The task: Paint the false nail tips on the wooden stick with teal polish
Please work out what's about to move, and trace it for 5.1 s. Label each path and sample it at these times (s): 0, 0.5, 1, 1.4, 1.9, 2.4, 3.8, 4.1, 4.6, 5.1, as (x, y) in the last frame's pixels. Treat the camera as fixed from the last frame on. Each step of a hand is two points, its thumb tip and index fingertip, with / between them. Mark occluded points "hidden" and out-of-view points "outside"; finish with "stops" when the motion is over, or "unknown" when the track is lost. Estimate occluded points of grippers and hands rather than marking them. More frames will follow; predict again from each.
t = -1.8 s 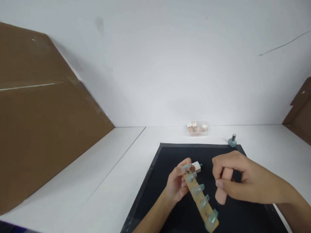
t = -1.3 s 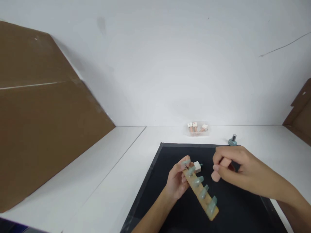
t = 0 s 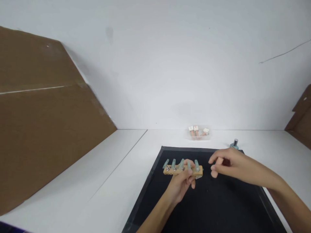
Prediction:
wooden stick with teal false nail tips: (183, 170) (191, 177) (190, 176) (189, 177) (191, 180) (191, 181) (193, 181) (195, 184) stops
left hand: (194, 169)/(193, 168) (204, 182)/(202, 178) (203, 181)/(203, 179) (201, 181)/(203, 179) (202, 185)/(205, 184) (202, 188)/(205, 185) (211, 184)/(210, 177) (214, 186)/(213, 183) (215, 187)/(212, 186) (213, 189)/(210, 186)
right hand: (213, 165)/(210, 172) (213, 167)/(215, 174) (214, 165)/(217, 172) (212, 164)/(216, 171) (210, 166)/(216, 174) (210, 165)/(215, 172) (212, 170)/(215, 176) (212, 170)/(214, 177) (212, 168)/(215, 175) (211, 165)/(215, 173)

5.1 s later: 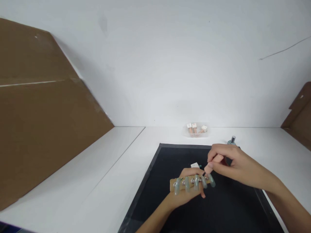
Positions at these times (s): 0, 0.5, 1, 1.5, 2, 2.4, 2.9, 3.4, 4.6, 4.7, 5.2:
wooden stick with teal false nail tips: (191, 183) (191, 182) (191, 182) (191, 182) (191, 183) (193, 183) (193, 182) (194, 182) (197, 183) stops
pink nail polish brush cap: (214, 164) (215, 169) (213, 167) (214, 166) (213, 172) (214, 166) (214, 172) (213, 167) (213, 168) stops
left hand: (210, 187)/(207, 183) (210, 186)/(208, 182) (210, 186)/(208, 183) (210, 186)/(207, 184) (210, 186)/(206, 186) (213, 189)/(209, 186) (214, 192)/(208, 191) (215, 191)/(207, 191) (207, 191)/(207, 192) (206, 190)/(205, 193) (208, 191)/(205, 197)
right hand: (208, 163)/(212, 171) (209, 166)/(212, 174) (207, 165)/(211, 174) (208, 165)/(211, 174) (207, 168)/(211, 177) (208, 166)/(213, 175) (207, 169)/(213, 177) (207, 165)/(212, 175) (208, 166)/(214, 175) stops

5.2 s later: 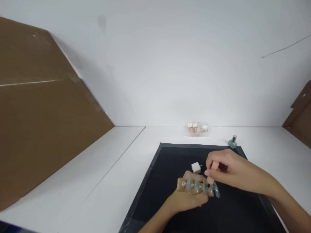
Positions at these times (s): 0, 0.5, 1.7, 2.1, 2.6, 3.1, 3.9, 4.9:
pink nail polish brush cap: (213, 173) (215, 178) (215, 177) (214, 173) (213, 174) (214, 177) (213, 167) (215, 167)
left hand: (207, 194)/(205, 201) (206, 190)/(203, 196) (207, 190)/(204, 194) stops
right hand: (207, 172)/(215, 181) (208, 175)/(216, 183) (208, 175)/(215, 183) (208, 174)/(214, 183) (208, 174)/(214, 183) (208, 173)/(214, 182) (207, 167)/(214, 176) (204, 159)/(213, 171)

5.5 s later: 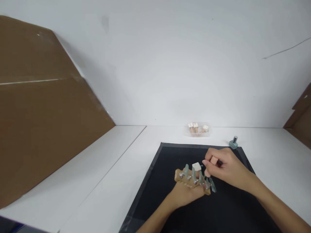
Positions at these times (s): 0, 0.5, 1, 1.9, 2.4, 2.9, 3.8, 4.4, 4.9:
wooden stick with teal false nail tips: (194, 183) (194, 181) hidden hidden hidden hidden (189, 188) (187, 184) (188, 184)
pink nail polish brush cap: (211, 166) (211, 170) (212, 170) (210, 167) (212, 165) (211, 167) (213, 162) (207, 169) (205, 171)
right hand: (202, 162)/(210, 172) (202, 165)/(210, 175) (202, 165)/(211, 175) (201, 162)/(209, 172) (202, 160)/(211, 170) (201, 162)/(209, 170) (203, 155)/(210, 166) (199, 165)/(204, 168) (197, 167)/(203, 172)

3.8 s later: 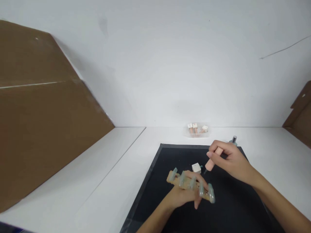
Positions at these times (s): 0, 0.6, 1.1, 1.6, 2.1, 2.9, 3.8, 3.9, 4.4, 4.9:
wooden stick with teal false nail tips: (191, 186) (190, 182) (191, 182) (190, 183) (189, 185) (188, 183) (186, 181) (186, 181) (187, 178) (190, 176)
pink nail polish brush cap: (214, 159) (209, 165) (207, 168) (208, 166) (209, 164) (212, 160) (216, 160) (216, 160) (216, 165) (212, 169)
left hand: (206, 196)/(206, 192) (192, 190)/(197, 185) (193, 189)/(200, 187) (191, 190)/(198, 189) (192, 192)/(197, 191) (193, 192)/(195, 188) (197, 200)/(194, 184) (197, 199)/(194, 183) (202, 193)/(195, 181) (203, 186)/(200, 178)
right hand: (205, 152)/(212, 163) (202, 161)/(206, 165) (199, 164)/(205, 168) (199, 162)/(205, 167) (201, 160)/(206, 165) (203, 154)/(209, 161) (207, 154)/(214, 162) (207, 154)/(214, 163) (205, 159)/(213, 167) (201, 168)/(209, 175)

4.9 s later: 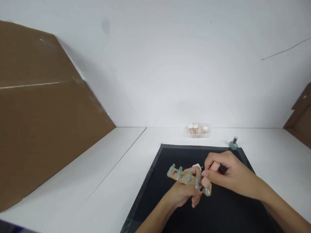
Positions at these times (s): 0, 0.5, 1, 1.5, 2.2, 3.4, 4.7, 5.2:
wooden stick with teal false nail tips: (190, 180) (188, 180) (189, 179) (189, 181) (189, 176) (259, 207) (241, 192) (232, 184)
pink nail polish brush cap: (211, 174) (214, 174) (214, 178) (215, 172) (213, 144) (257, 172) (262, 159) (264, 169)
left hand: (202, 191)/(199, 182) (203, 192)/(199, 183) (203, 191)/(198, 182) (202, 192)/(199, 185) (202, 183)/(200, 175) (282, 225)/(268, 201) (241, 186)/(238, 174) (228, 181)/(226, 171)
right hand: (200, 173)/(208, 180) (202, 172)/(211, 179) (203, 177)/(214, 187) (203, 170)/(213, 177) (213, 146)/(210, 143) (262, 172)/(251, 173) (260, 156)/(253, 156) (264, 158)/(259, 170)

